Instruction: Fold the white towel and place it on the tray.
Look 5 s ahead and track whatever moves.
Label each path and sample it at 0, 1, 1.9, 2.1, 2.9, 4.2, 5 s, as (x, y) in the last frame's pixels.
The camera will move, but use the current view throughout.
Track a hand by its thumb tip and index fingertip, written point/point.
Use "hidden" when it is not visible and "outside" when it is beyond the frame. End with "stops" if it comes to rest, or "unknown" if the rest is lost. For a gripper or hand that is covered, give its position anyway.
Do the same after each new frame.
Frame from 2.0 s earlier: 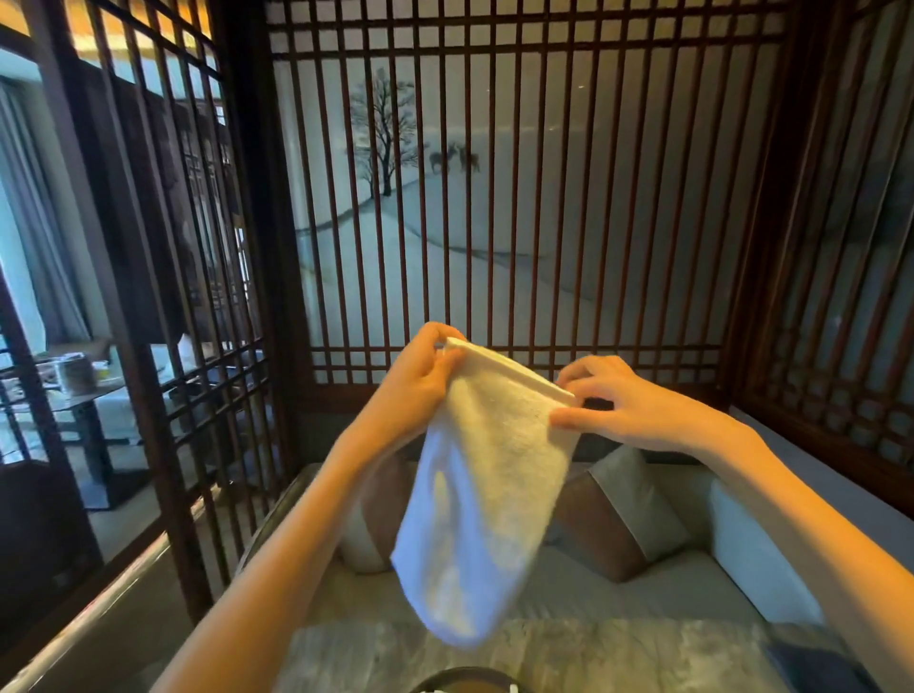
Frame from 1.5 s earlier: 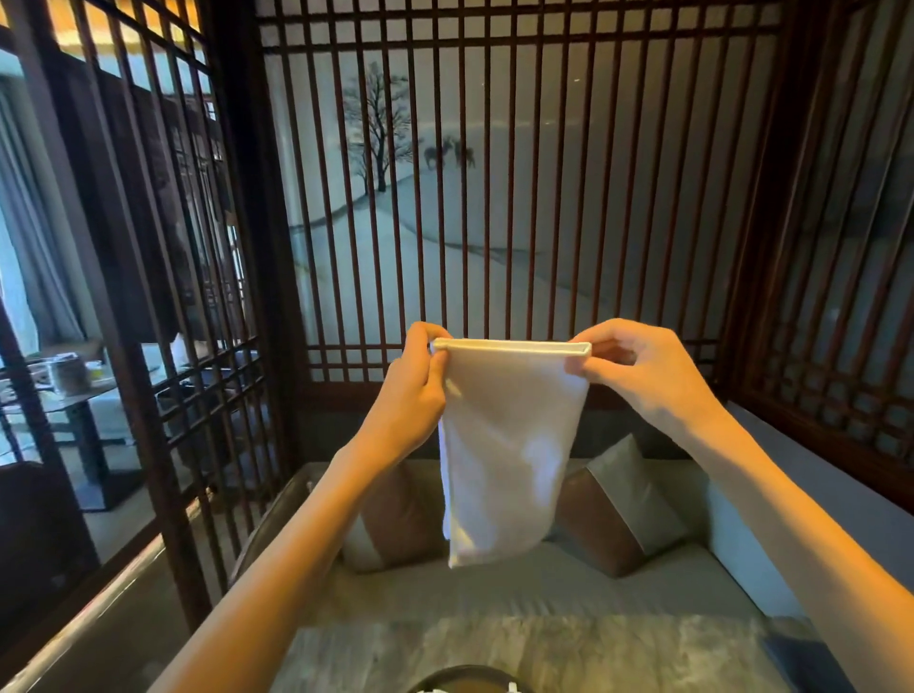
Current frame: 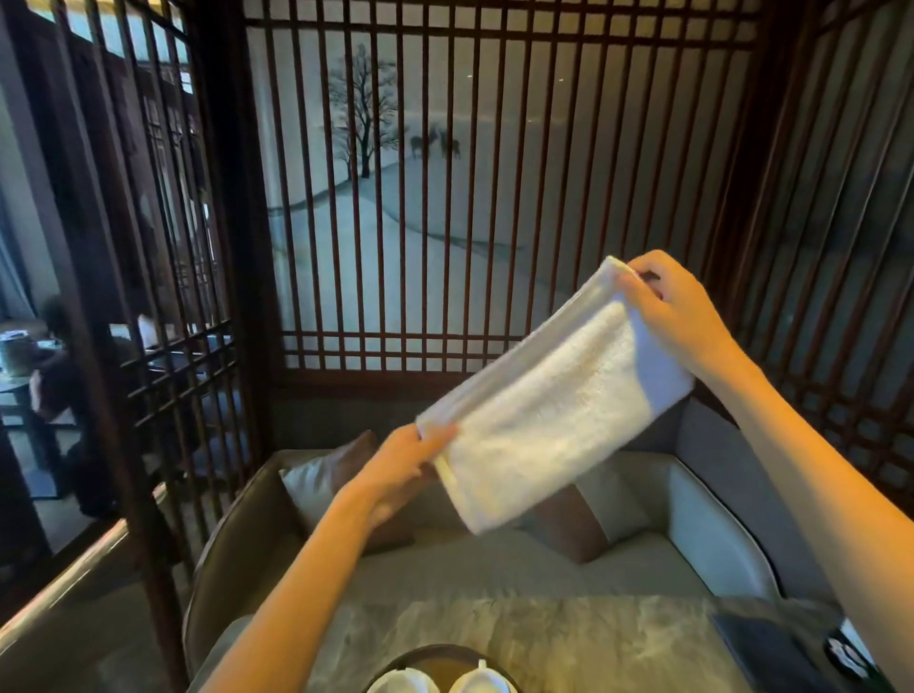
white towel: (554, 400) (547, 429) (524, 505) (540, 514) (529, 523) (501, 498) (525, 549)
left hand: (455, 422)/(467, 420) (434, 383)/(445, 384) (518, 438)/(535, 442) (517, 432)/(522, 437) (525, 452)/(515, 433) (451, 416)/(458, 430) (491, 516)/(498, 480)
right hand: (616, 268)/(616, 285) (657, 385)/(641, 385) (545, 454)/(530, 448) (533, 440)/(526, 434) (511, 445)/(521, 433) (550, 434)/(562, 437) (567, 515)/(546, 531)

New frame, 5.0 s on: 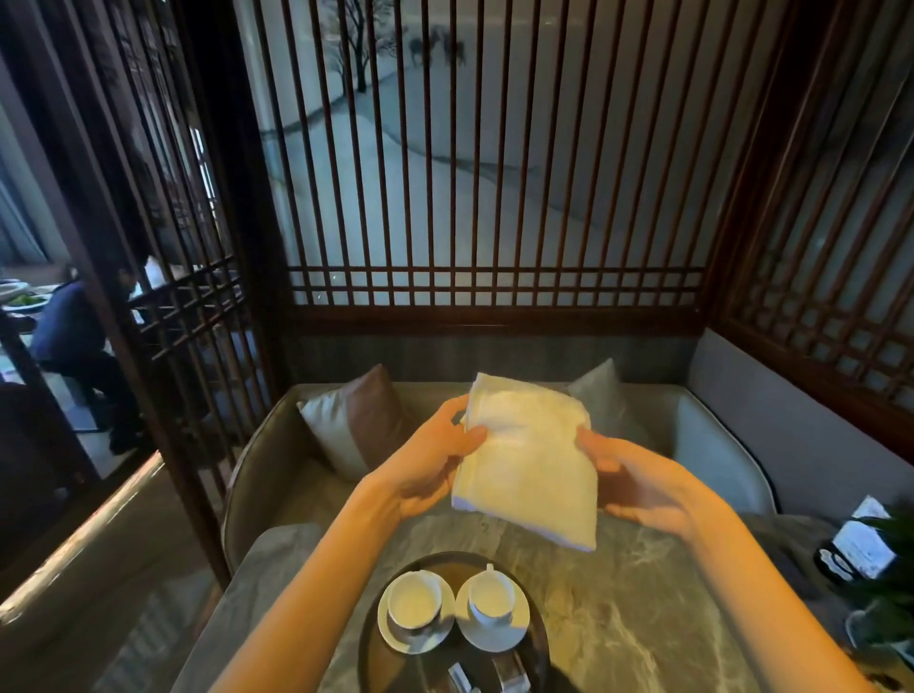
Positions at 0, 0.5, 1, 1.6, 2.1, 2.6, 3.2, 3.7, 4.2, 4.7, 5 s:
white towel: (527, 460) (520, 495) (528, 483) (546, 472) (510, 480) (504, 480) (518, 477) (480, 511) (422, 568) (406, 661) (392, 691)
left hand: (493, 430)/(501, 397) (486, 473)/(477, 437) (487, 480)/(495, 438) (459, 485)/(496, 482) (451, 467)/(464, 475) (431, 441)/(481, 458) (480, 464)/(476, 456) (436, 510)/(450, 509) (367, 547)/(377, 558) (368, 622)/(374, 649) (351, 652)/(368, 671)
right hand: (570, 428)/(548, 445) (559, 503)/(539, 464) (572, 485)/(560, 435) (603, 472)/(614, 478) (572, 454)/(549, 415) (537, 462)/(547, 417) (569, 448)/(567, 413) (527, 498)/(517, 477) (464, 543)/(453, 542) (437, 628)/(441, 643) (423, 662)/(433, 653)

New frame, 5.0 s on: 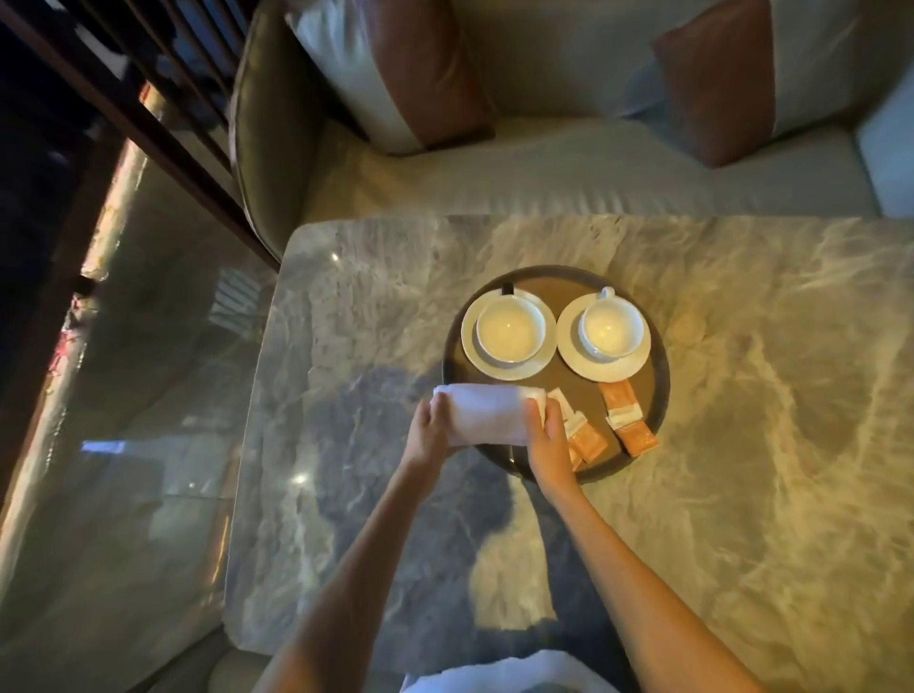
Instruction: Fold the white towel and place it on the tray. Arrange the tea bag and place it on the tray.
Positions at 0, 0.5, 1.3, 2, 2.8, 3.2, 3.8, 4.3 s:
white towel: (488, 414) (490, 420) (511, 415) stops
bunch of orange and white tea bags: (600, 426) (600, 426) (600, 426) (600, 426) (601, 419) (607, 421) (645, 424) (651, 430)
left hand: (442, 391)/(462, 402) (443, 398)/(464, 407) (465, 396)/(473, 415) (488, 436)/(482, 397) (570, 446)/(571, 400) (569, 453)/(598, 409) (618, 430)/(614, 414) (635, 417)/(653, 421)
right hand: (529, 401)/(537, 386) (529, 417)/(540, 402) (548, 400)/(548, 405) (528, 434)/(546, 394) (630, 420)/(635, 388) (621, 426)/(615, 393) (667, 424)/(672, 408) (668, 435)/(669, 406)

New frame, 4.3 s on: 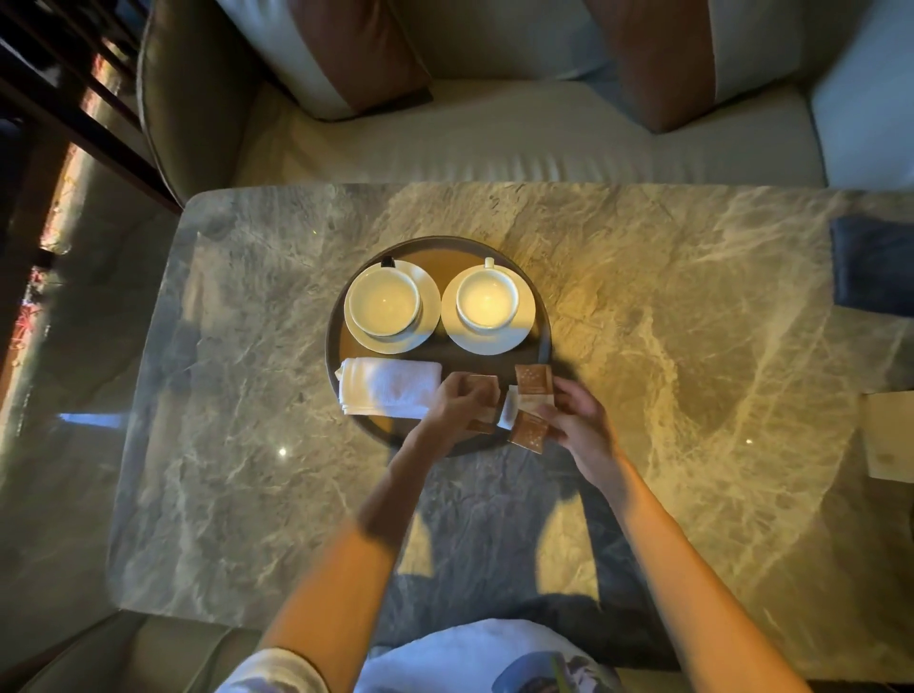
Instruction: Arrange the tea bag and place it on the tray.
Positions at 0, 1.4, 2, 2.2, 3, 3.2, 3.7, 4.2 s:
bunch of orange and white tea bags: (511, 404) (453, 440) (411, 428) (403, 423) (456, 616) (291, 676) outside outside
left hand: (496, 392)/(502, 395) (463, 420)/(440, 384) (437, 419)/(424, 387) (436, 409)/(419, 383) (471, 499)/(445, 401) (412, 520)/(381, 411) (62, 458)/(116, 430) outside/(19, 395)
right hand: (533, 409)/(545, 382) (480, 425)/(494, 403) (513, 411)/(531, 412) (532, 424)/(540, 418) (475, 474)/(467, 419) (400, 487)/(382, 441) (160, 478)/(156, 432) (96, 431)/(77, 393)

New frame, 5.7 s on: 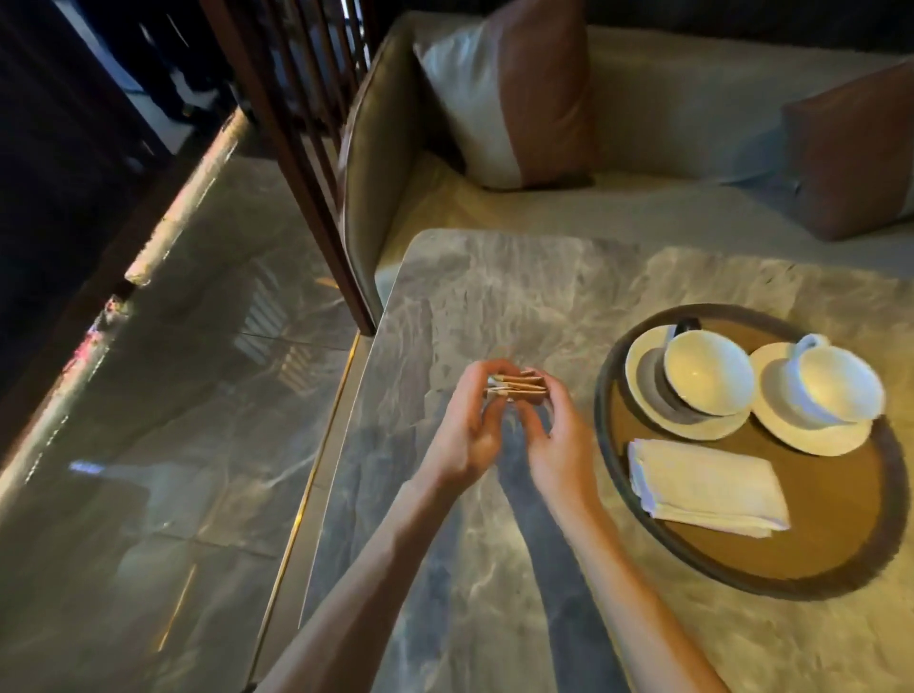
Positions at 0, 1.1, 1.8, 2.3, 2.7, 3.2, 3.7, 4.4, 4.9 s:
bunch of orange and white tea bags: (516, 386) (501, 396) (709, 479) (856, 493) (844, 492) (830, 497) (851, 503) stops
left hand: (495, 393)/(508, 371) (497, 415)/(497, 378) (707, 476)/(685, 448) (843, 472)/(831, 468) (842, 494)/(820, 463) (837, 511)/(812, 490) (833, 532)/(825, 494) (711, 548)/(688, 483) (624, 466)/(629, 474)
right hand: (518, 399)/(523, 369) (501, 416)/(517, 370) (747, 489)/(723, 450) (881, 497)/(873, 479) (867, 493)/(869, 466) (842, 536)/(845, 495) (871, 549)/(865, 504) (735, 562)/(741, 493) (908, 518)/(887, 519)

